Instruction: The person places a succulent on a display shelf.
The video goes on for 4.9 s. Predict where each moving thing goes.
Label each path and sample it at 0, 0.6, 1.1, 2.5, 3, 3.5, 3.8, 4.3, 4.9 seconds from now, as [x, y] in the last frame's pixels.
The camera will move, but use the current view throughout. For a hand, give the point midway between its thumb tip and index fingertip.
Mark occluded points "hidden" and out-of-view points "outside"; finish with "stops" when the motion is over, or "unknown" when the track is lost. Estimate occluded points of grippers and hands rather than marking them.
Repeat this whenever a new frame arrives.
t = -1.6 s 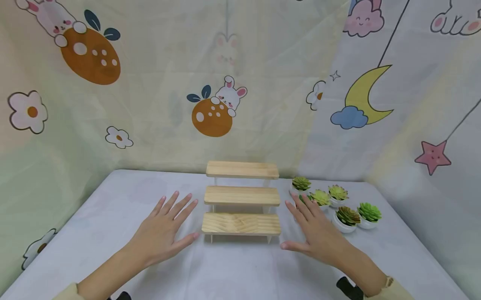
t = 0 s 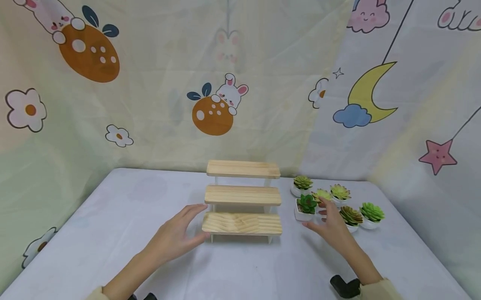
dark green succulent in square white pot: [305, 208] [305, 208] [301, 208] [297, 209] [300, 207] [301, 199] [300, 198] [293, 198] [284, 199]
right hand: [314, 210] [312, 208] [308, 207] [306, 211] [308, 209] [311, 203] [310, 201] [302, 201] [293, 205]

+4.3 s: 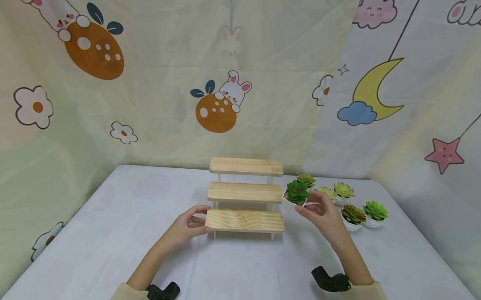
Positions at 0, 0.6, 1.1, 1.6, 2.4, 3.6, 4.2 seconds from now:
dark green succulent in square white pot: [295, 196] [287, 197] [259, 211] [248, 212] [233, 211] stops
right hand: [305, 199] [295, 203] [268, 214] [255, 215] [240, 212] [245, 213] [281, 200]

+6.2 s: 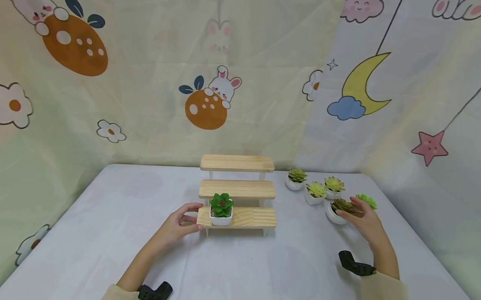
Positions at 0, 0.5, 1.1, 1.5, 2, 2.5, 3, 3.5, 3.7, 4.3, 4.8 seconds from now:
reddish-green succulent in round white pot: [340, 211] [334, 210] [332, 211] [331, 211] [334, 206] [321, 196] [302, 197] [277, 203] [269, 206] [255, 210] [254, 211]
right hand: [349, 204] [341, 211] [335, 214] [335, 214] [338, 209] [324, 202] [304, 202] [278, 207] [270, 211] [257, 214] [257, 212]

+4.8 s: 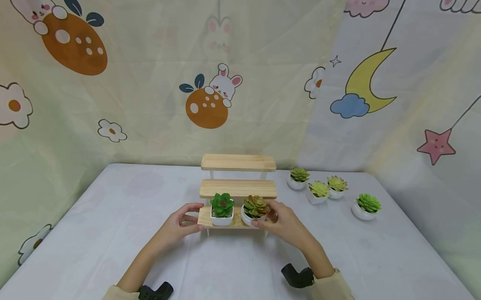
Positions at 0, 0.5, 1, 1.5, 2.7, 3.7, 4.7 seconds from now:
right hand: [258, 212] [257, 212] [259, 213] [286, 201] [328, 196] [326, 198] [326, 192]

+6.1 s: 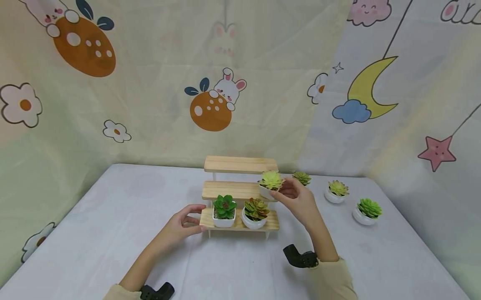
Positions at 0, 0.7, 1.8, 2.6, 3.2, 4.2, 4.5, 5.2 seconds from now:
pale yellow-green succulent in square white pot: [271, 185] [254, 183] [230, 182] stops
right hand: [279, 187] [261, 185] [237, 182] [236, 182] [233, 179] [234, 181] [252, 175] [293, 172]

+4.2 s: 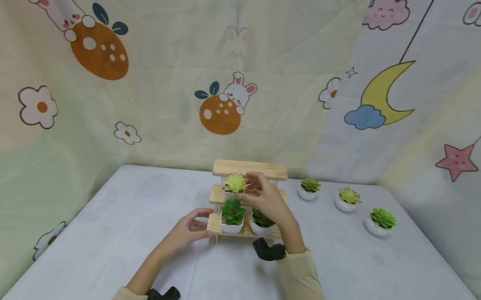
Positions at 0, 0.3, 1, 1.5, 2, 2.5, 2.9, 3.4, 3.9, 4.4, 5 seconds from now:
right hand: [243, 185] [261, 180] [303, 178] [316, 185] [318, 191] [314, 192] [312, 193] [312, 193] [314, 191] [315, 190] [303, 186]

